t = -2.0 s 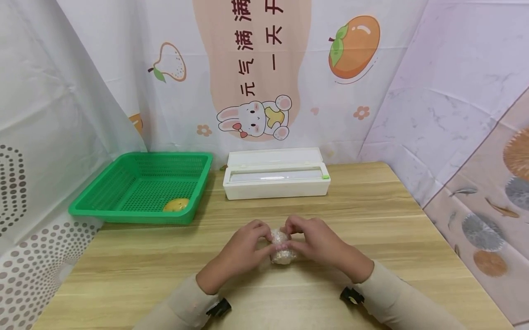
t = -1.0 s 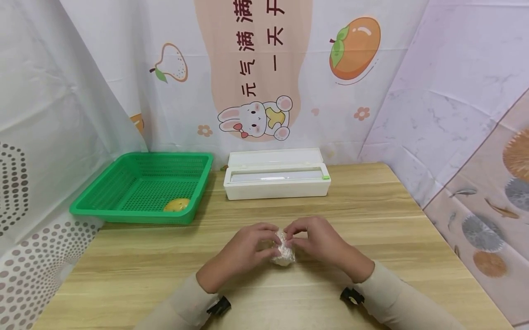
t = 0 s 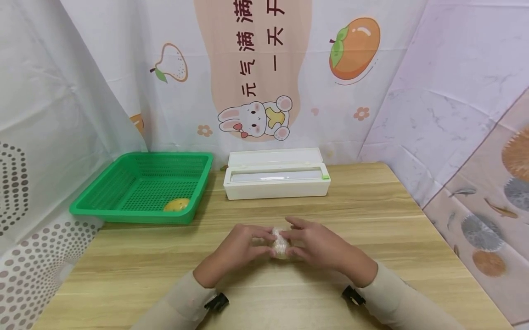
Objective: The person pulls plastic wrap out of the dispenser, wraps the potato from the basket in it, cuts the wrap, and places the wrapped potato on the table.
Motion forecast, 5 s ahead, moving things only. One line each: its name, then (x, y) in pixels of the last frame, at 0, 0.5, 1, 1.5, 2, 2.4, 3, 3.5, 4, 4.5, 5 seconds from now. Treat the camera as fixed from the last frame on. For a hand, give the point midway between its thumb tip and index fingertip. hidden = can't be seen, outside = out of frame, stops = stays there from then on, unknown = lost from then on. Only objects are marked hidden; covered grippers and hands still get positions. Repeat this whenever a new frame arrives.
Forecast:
plastic-wrapped potato: (280, 244) (281, 238) (279, 240) (281, 240) (283, 241) (283, 243) (283, 242) (283, 242) (286, 242) (305, 227) (331, 212)
left hand: (275, 248) (275, 237) (272, 229) (272, 230) (272, 234) (275, 242) (277, 243) (277, 245) (279, 245) (299, 230) (323, 214)
right hand: (282, 246) (280, 238) (280, 226) (280, 229) (281, 238) (285, 238) (285, 244) (287, 237) (289, 239) (309, 223) (337, 208)

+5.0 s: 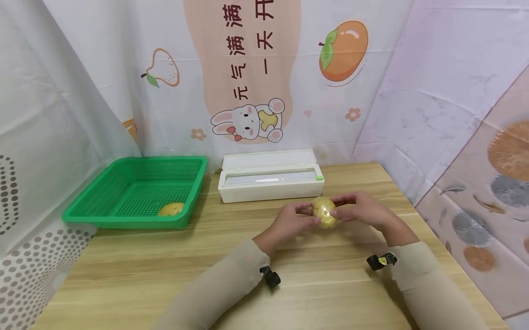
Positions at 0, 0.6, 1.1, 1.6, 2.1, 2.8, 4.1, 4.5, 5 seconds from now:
plastic-wrapped potato: (324, 213) (344, 203) (345, 190) (342, 183) (343, 185) (339, 188) stops
left hand: (317, 214) (333, 206) (344, 201) (347, 201) (345, 206) (323, 209) (229, 185) (229, 185) (230, 179)
right hand: (330, 209) (351, 198) (354, 184) (352, 178) (351, 181) (350, 171) (309, 181) (309, 179) (306, 170)

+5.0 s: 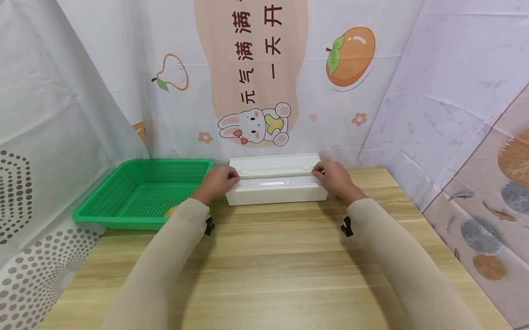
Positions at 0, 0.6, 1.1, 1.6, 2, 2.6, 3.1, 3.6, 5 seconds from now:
clear plastic wrap sheet: (276, 180) (278, 179) (278, 181) (277, 179) (276, 177) (276, 174) (276, 171) (276, 167) (277, 160)
left hand: (236, 181) (238, 180) (237, 180) (233, 176) (231, 172) (227, 166) (225, 162) (222, 156) (213, 140)
right hand: (312, 174) (313, 174) (315, 177) (316, 172) (317, 168) (321, 164) (324, 158) (328, 150) (341, 134)

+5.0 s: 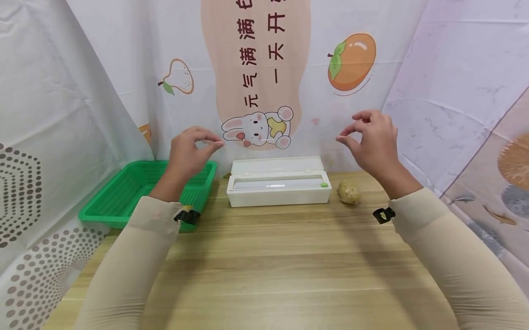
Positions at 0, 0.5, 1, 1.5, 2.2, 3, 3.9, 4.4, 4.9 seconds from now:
clear plastic wrap sheet: (279, 162) (279, 160) (279, 157) (280, 157) (282, 160) (282, 185) (282, 237) (283, 243) (284, 247)
left hand: (217, 142) (213, 135) (209, 132) (206, 134) (200, 142) (186, 190) (203, 288) (223, 295) (227, 300)
right hand: (342, 137) (345, 130) (350, 127) (357, 127) (371, 132) (385, 179) (369, 286) (347, 291) (342, 292)

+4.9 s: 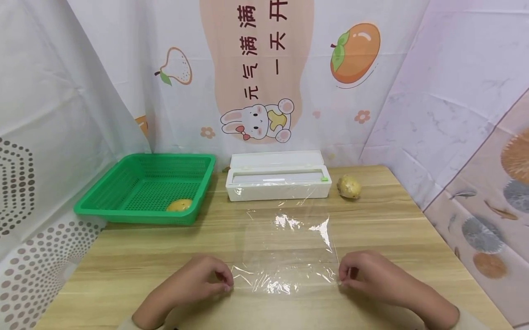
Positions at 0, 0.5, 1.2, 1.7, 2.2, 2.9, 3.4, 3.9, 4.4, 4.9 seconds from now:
yellow potato: (179, 206) (179, 206) (179, 206) (179, 206) (179, 206) (179, 206) (182, 205) (183, 203) (181, 199) (171, 174)
left hand: (227, 295) (230, 285) (237, 266) (236, 254) (206, 201) (183, 195) (178, 201) (176, 204) (173, 194) (162, 170)
right hand: (342, 287) (343, 286) (318, 238) (319, 234) stops

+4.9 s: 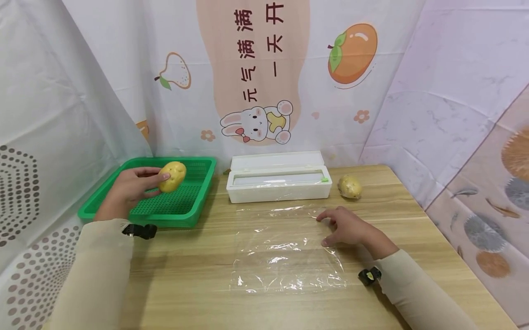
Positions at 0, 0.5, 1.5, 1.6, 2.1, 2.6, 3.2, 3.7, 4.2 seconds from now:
yellow potato: (171, 177) (164, 168) (214, 181) (218, 182) (236, 192) (258, 208) (282, 232) (289, 248) (290, 256)
left hand: (162, 174) (152, 167) (203, 178) (208, 179) (228, 189) (253, 206) (280, 230) (288, 245) (289, 252)

